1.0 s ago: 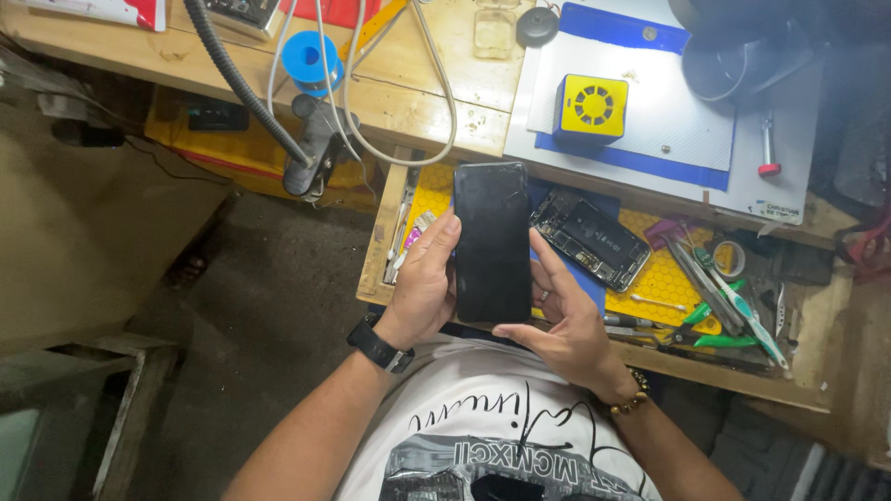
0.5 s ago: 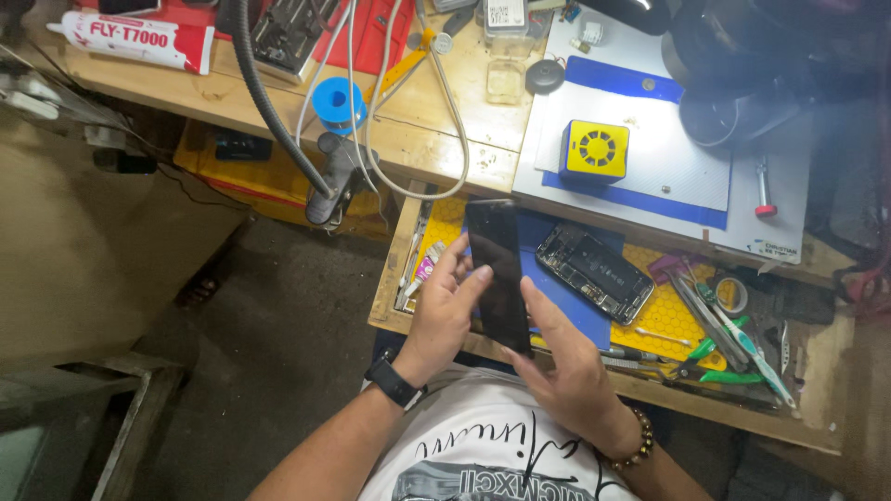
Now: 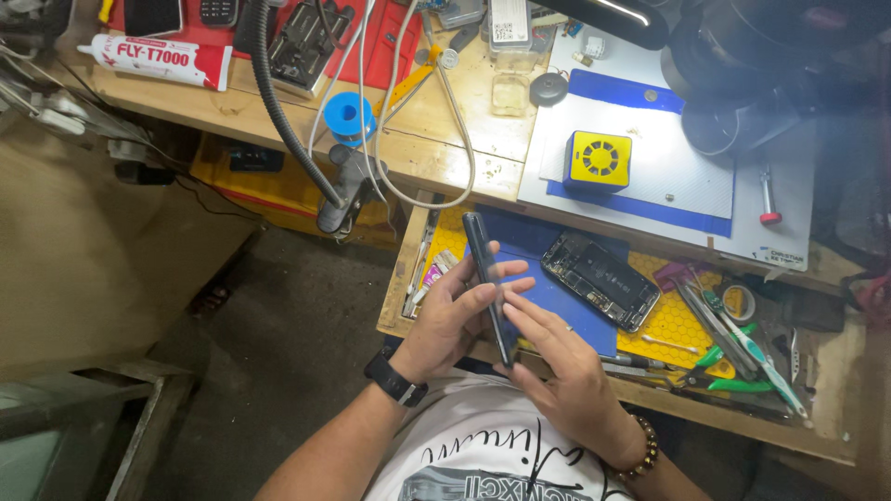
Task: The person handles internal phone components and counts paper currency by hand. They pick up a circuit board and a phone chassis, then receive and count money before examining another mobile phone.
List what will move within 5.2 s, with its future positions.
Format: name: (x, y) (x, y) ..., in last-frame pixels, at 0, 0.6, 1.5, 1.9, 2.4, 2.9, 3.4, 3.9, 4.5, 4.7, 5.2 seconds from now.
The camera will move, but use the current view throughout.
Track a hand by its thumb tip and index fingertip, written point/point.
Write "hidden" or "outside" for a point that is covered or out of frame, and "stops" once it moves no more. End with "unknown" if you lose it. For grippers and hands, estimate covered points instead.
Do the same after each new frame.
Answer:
dark blue smartphone: (489, 288) (491, 287) (490, 279) (490, 277) (490, 293) (488, 301) (490, 285) (484, 259) stops
left hand: (489, 286)/(497, 245) (495, 288)/(493, 248) (500, 293)/(499, 252) (501, 296)/(496, 250) (476, 298)/(509, 250) (461, 309)/(517, 255) (449, 270)/(517, 256) (446, 247)/(508, 239) stops
right hand: (512, 368)/(508, 307) (512, 363)/(509, 304) (453, 368)/(490, 269) (448, 353)/(486, 253) (489, 387)/(521, 294) (479, 397)/(507, 320) (485, 377)/(505, 315) (497, 338)/(498, 304) (494, 343)/(498, 313) (496, 343)/(497, 322) (503, 329)/(496, 311)

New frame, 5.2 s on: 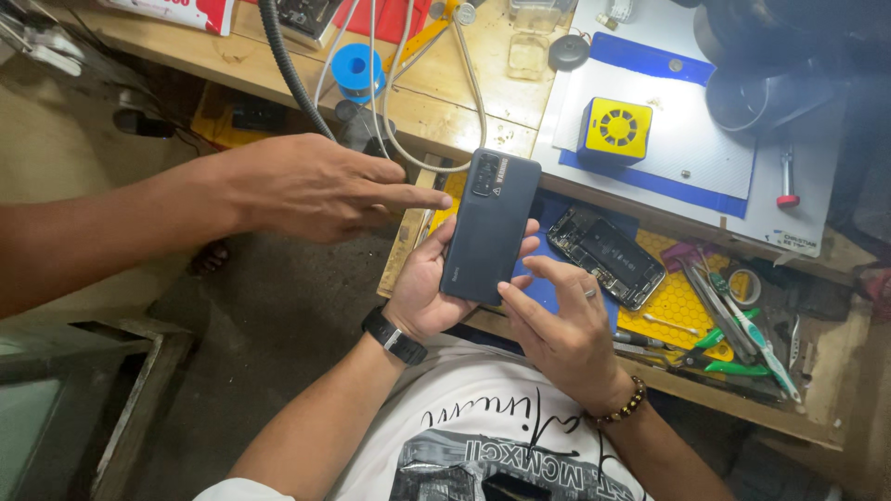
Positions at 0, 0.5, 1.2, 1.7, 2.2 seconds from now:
left hand: (452, 211)/(518, 213) (455, 217)/(504, 221) (463, 226)/(503, 229) stops
right hand: (509, 303)/(504, 283) (510, 256)/(492, 223) (502, 252)/(489, 215) (502, 256)/(490, 223) (498, 265)/(488, 228)

